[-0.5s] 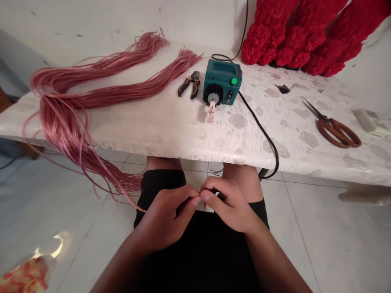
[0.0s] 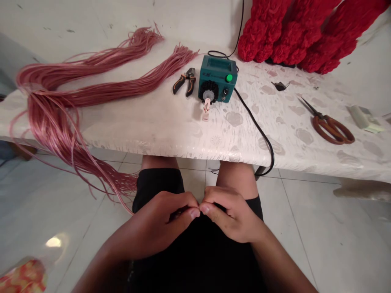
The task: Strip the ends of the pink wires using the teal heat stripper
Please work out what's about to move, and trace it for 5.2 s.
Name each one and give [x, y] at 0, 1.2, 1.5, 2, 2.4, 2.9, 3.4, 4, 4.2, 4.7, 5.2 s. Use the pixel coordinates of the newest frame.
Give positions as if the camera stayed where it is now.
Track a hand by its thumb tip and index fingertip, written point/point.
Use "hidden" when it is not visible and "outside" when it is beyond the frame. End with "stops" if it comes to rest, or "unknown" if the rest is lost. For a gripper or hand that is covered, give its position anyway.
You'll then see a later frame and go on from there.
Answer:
single pink wire: [127, 209] [133, 203] [129, 198] [120, 156] [140, 101] [145, 101] [142, 114] [144, 113] [144, 112] [144, 113] [147, 109]
left hand: [196, 209]/[192, 224] [203, 200]/[195, 219] [202, 196]/[199, 213] [202, 162]/[196, 176] [189, 73]/[180, 90] [184, 74]/[177, 87] [185, 89]/[179, 98] [188, 89]/[182, 98] [190, 86]/[183, 96] [189, 80]/[184, 94] [192, 78]/[185, 92]
right hand: [201, 207]/[206, 219] [208, 200]/[217, 216] [212, 194]/[217, 211] [215, 155]/[223, 171] [229, 68]/[227, 81] [220, 79]/[219, 75] [222, 78]/[219, 76] stops

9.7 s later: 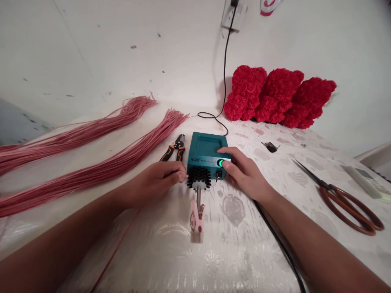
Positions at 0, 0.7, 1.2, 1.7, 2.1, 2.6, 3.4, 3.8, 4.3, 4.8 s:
right hand: [223, 163]/[218, 154] [223, 164]/[218, 154] [223, 164]/[218, 154] [223, 164]/[219, 154] [223, 164]/[218, 154] [223, 164]/[219, 154] [224, 164]/[219, 154] [224, 164]/[219, 154] [218, 174]/[218, 154] [217, 181]/[218, 155]

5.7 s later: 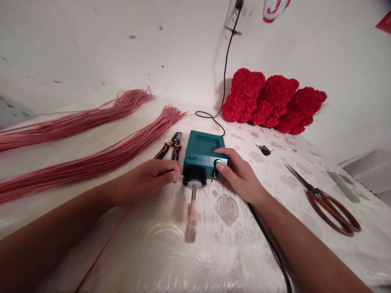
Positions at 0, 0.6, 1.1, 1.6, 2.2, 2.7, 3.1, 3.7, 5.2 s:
single pink wire: [110, 239] [106, 245] [72, 279] hidden hidden hidden hidden hidden hidden
left hand: [180, 175]/[170, 187] [182, 174]/[171, 187] [169, 176]/[150, 192] unknown
right hand: [218, 165]/[215, 155] [218, 164]/[215, 156] [228, 157]/[218, 150] outside outside outside outside unknown

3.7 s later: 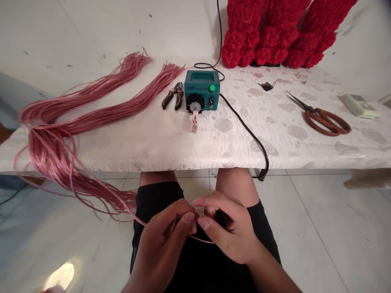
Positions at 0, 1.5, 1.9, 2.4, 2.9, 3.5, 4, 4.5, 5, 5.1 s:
single pink wire: [139, 221] [138, 216] [129, 225] [134, 223] [127, 226] [124, 231] [112, 217] [115, 210] [119, 206] [124, 204]
left hand: [192, 211]/[193, 230] [192, 232]/[202, 237] [191, 229]/[189, 230] [196, 241]/[194, 254] [196, 245]/[193, 262] [191, 233]/[195, 250] [159, 218]/[161, 229] [166, 215]/[167, 226] [184, 152]/[187, 162] [184, 149]/[187, 158]
right hand: [200, 220]/[193, 206] [198, 224]/[196, 233] [195, 238]/[193, 248] [196, 242]/[191, 258] [202, 241]/[200, 253] [204, 230]/[202, 240] [221, 206]/[217, 212] [225, 200]/[221, 203] [204, 125]/[195, 118] [199, 123]/[191, 118]

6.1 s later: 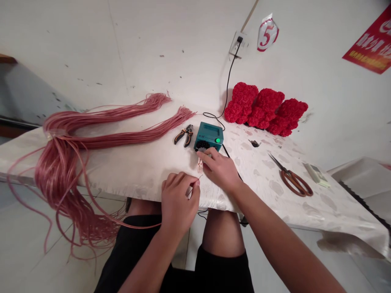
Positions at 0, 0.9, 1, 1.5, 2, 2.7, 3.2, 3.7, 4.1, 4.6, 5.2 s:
single pink wire: [142, 227] [144, 225] [144, 225] [140, 224] [140, 222] [141, 221] [142, 220] [143, 222] [141, 224] [128, 242] [117, 264]
left hand: [194, 183]/[199, 187] [193, 179]/[196, 182] [193, 178]/[197, 182] [193, 175]/[195, 181] [195, 176]/[195, 184] [197, 174]/[196, 184] [197, 173]/[196, 183] [197, 173]/[197, 183] [195, 174]/[193, 185] [195, 198]/[193, 212] [188, 238]/[189, 253]
right hand: [206, 161]/[198, 153] [203, 161]/[196, 156] [203, 161]/[196, 156] [203, 161]/[196, 153] [202, 161]/[195, 152] [201, 161]/[194, 151] [221, 138]/[220, 134] [217, 136]/[216, 132] [217, 137]/[217, 132] [219, 137]/[219, 133] [196, 240]/[188, 235]

